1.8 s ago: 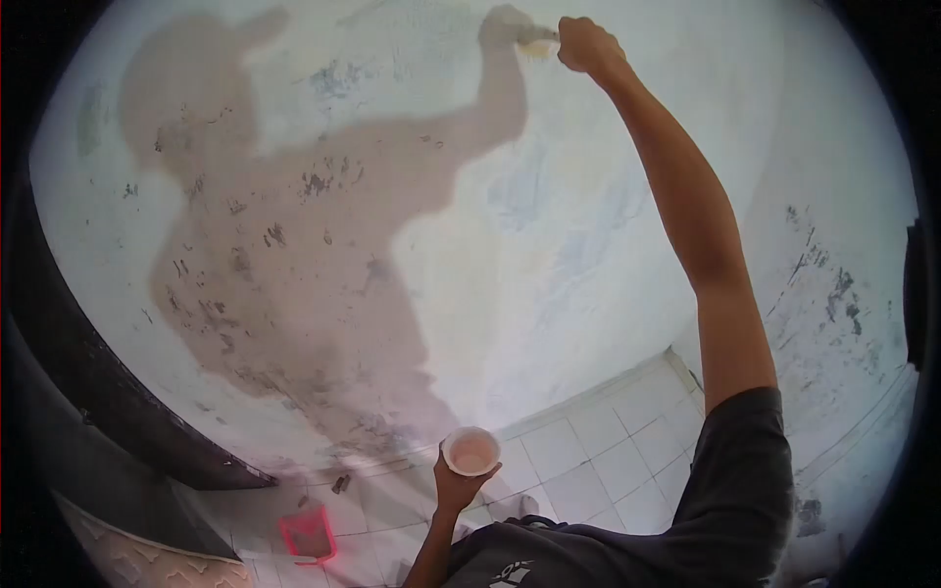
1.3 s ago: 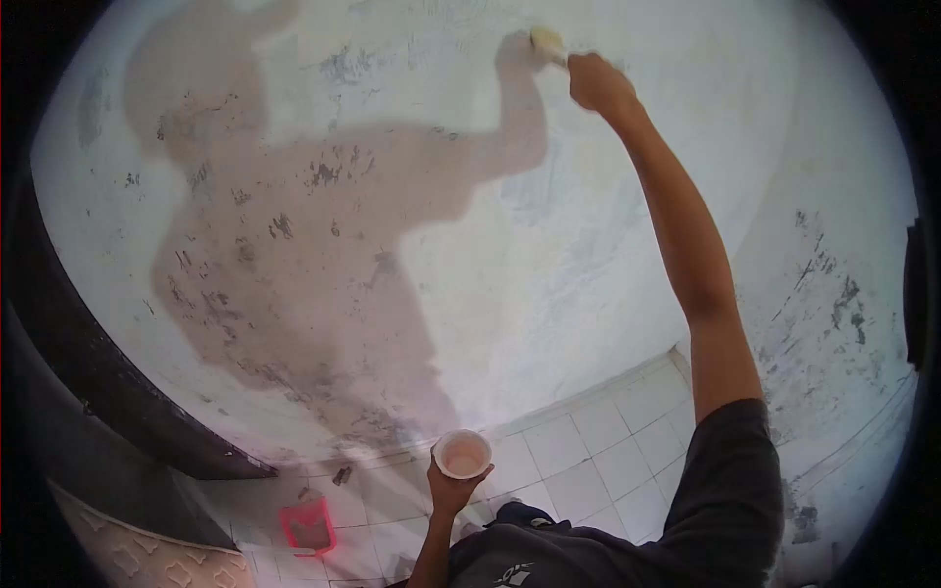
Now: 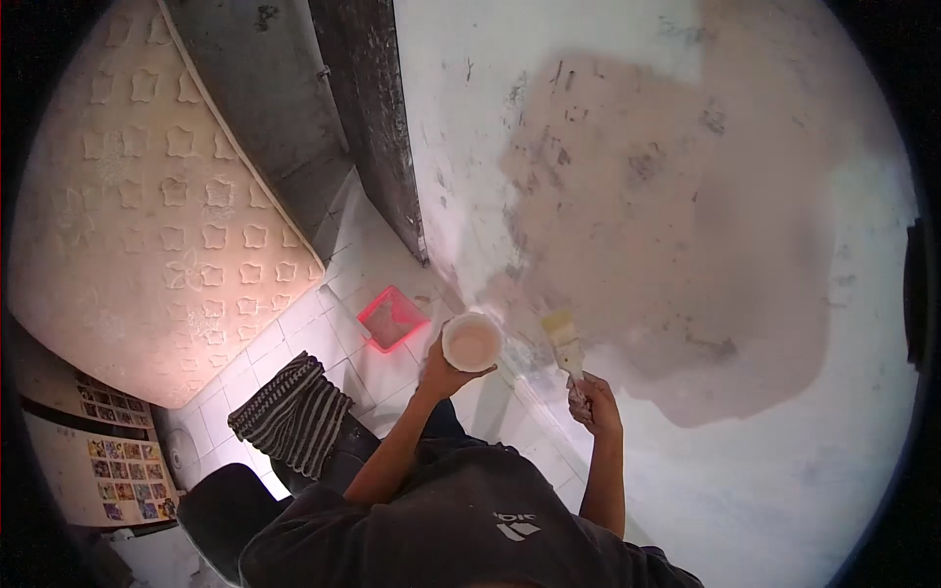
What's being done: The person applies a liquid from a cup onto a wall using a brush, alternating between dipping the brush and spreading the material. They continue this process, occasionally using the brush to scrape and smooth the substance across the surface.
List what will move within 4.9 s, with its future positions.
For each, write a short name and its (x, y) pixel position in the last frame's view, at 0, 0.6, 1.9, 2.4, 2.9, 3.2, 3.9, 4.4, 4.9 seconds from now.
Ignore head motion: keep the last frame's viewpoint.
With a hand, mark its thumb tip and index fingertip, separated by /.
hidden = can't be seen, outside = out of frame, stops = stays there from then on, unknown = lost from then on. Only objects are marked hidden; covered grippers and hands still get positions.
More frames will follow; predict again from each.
white plastic cup: (472, 343) (435, 226) (418, 250) (417, 249) (423, 257) (421, 254) (415, 268) (415, 298) (416, 267)
flat paintbrush: (569, 357) (475, 234) (417, 238) (422, 255) (423, 261) (421, 259) (417, 270) (423, 306) (428, 282)
left hand: (494, 368)/(469, 321) (438, 250)/(442, 210) (410, 275)/(440, 240) (408, 274)/(436, 241) (412, 283)/(438, 252) (413, 278)/(439, 243) (408, 292)/(430, 262) (411, 317)/(432, 287) (411, 294)/(430, 256)
right hand: (579, 380)/(572, 387) (481, 258)/(478, 263) (422, 243)/(435, 247) (426, 263)/(434, 275) (423, 274)/(430, 288) (420, 282)/(427, 285) (412, 288)/(422, 286) (425, 325)/(433, 330) (427, 302)/(434, 311)

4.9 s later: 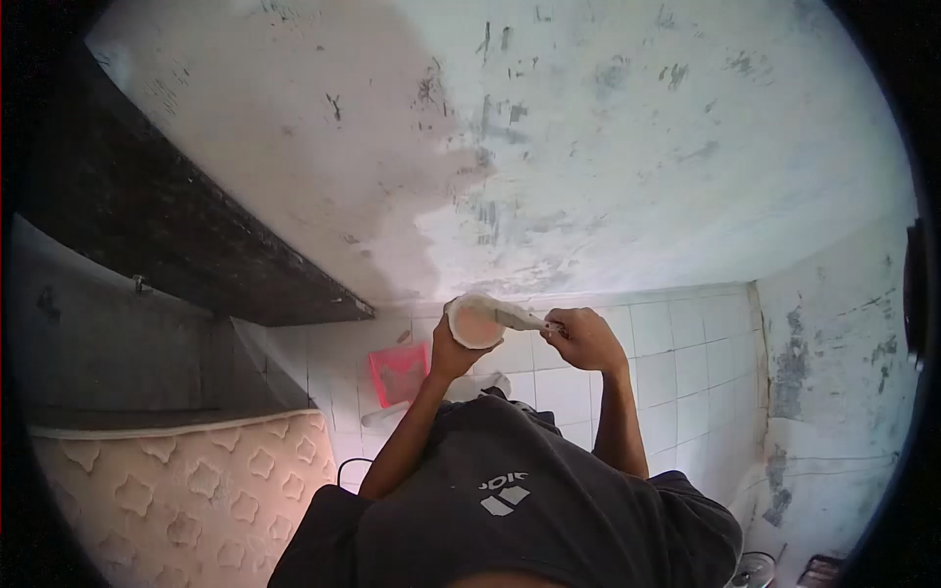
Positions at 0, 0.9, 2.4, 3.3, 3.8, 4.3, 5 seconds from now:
white plastic cup: (475, 322) (399, 329) (397, 324) (398, 324) stops
flat paintbrush: (519, 319) (465, 176) (483, 137) (493, 183) (488, 204) (489, 216) (488, 192)
left hand: (500, 342)/(472, 301) (424, 352)/(398, 311) stops
right hand: (545, 331)/(550, 329) (460, 221)/(478, 211) (477, 178)/(483, 189) (487, 207)/(496, 220) (490, 240)/(499, 232) (495, 246)/(498, 247) (497, 230)/(505, 219)

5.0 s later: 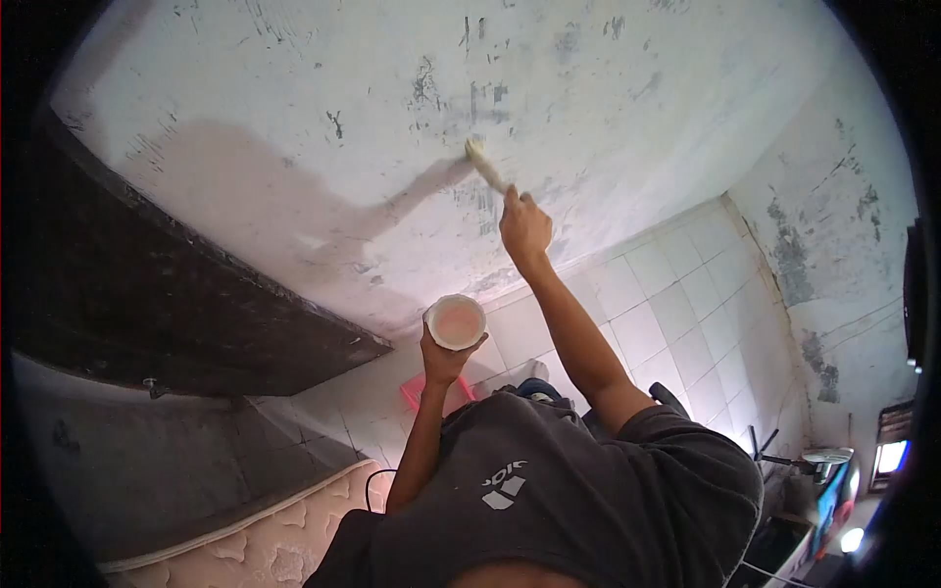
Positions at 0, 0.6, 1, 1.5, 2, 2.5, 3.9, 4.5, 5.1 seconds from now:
white plastic cup: (456, 322) (455, 326) (455, 324) (460, 324) (455, 327) (460, 331) (481, 336) stops
flat paintbrush: (490, 172) (495, 159) (506, 88) (480, 221) (473, 149) (502, 1) (486, 334) stops
left hand: (485, 335)/(450, 306) (485, 340)/(450, 310) (485, 339)/(449, 309) (490, 337)/(455, 307) (485, 340)/(449, 311) (490, 346)/(454, 314) (503, 351)/(473, 313) stops
right hand: (510, 203)/(512, 191) (513, 183)/(517, 186) (518, 130)/(523, 131) (485, 237)/(492, 247) (478, 167)/(487, 178) (503, 44)/(500, 51) (497, 334)/(509, 326) (503, 340)/(511, 331) (508, 335)/(516, 331)

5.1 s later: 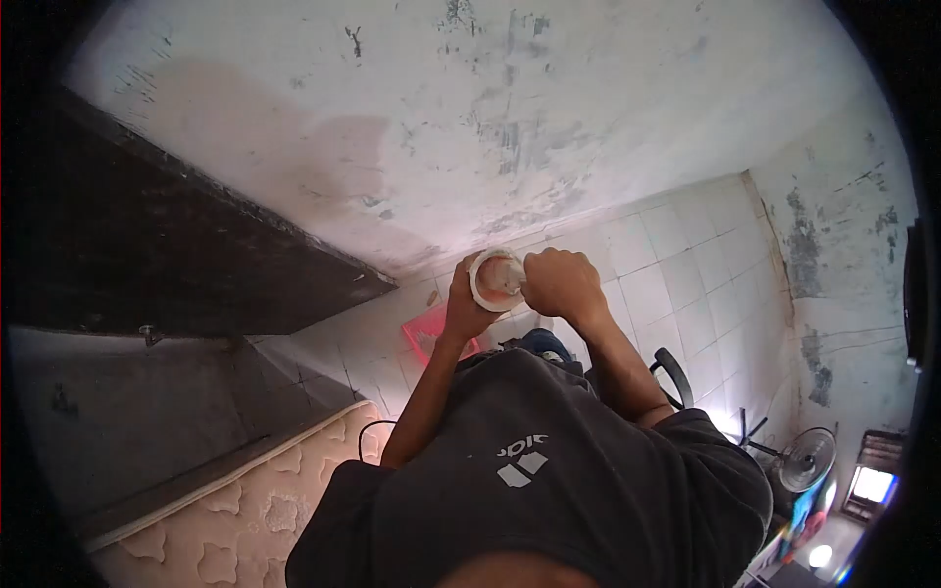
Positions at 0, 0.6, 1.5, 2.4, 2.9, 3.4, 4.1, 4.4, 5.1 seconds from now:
white plastic cup: (497, 279) (492, 273) (496, 268) (488, 254) (461, 203) (478, 182) (458, 240) (435, 251) (408, 289)
flat paintbrush: (510, 278) (511, 271) (519, 260) (531, 252) (557, 85) hidden hidden hidden hidden
left hand: (518, 300)/(491, 255) (519, 294)/(489, 248) (523, 287)/(496, 247) (515, 272)/(485, 234) (498, 227)/(455, 185) (521, 209)/(469, 161) (502, 258)/(446, 220) (477, 274)/(425, 232) (444, 317)/(405, 268)
right hand: (531, 283)/(540, 279) (534, 278)/(544, 273) (548, 268)/(546, 263) (562, 265)/(560, 253) (612, 105)/(613, 106) unknown

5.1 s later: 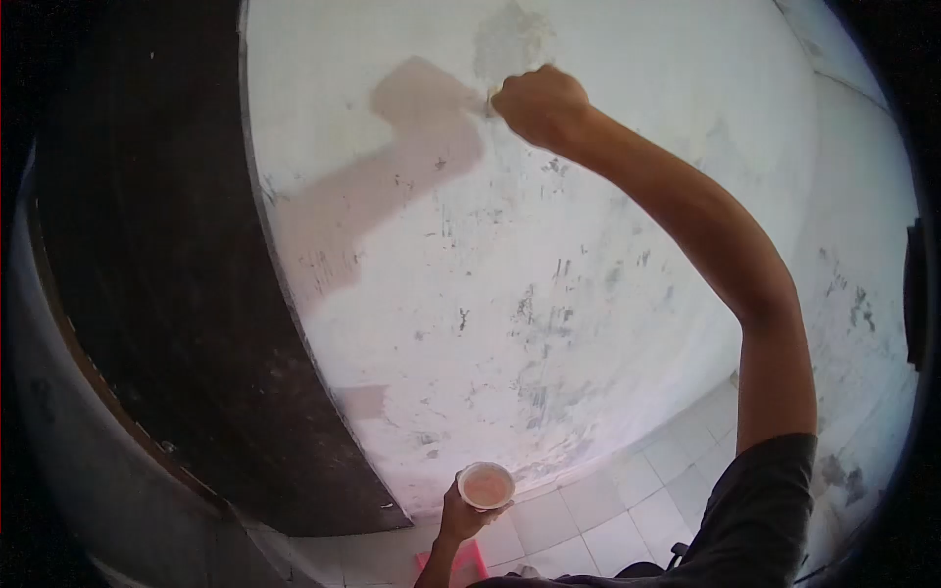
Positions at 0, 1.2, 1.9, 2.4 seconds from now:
white plastic cup: (485, 487) (505, 485) (514, 494) (503, 498)
left hand: (511, 505)/(483, 474) (529, 504)/(502, 474) (537, 512)/(511, 480) (528, 516)/(500, 486)
right hand: (526, 104)/(522, 108) outside (528, 87)/(518, 88) outside

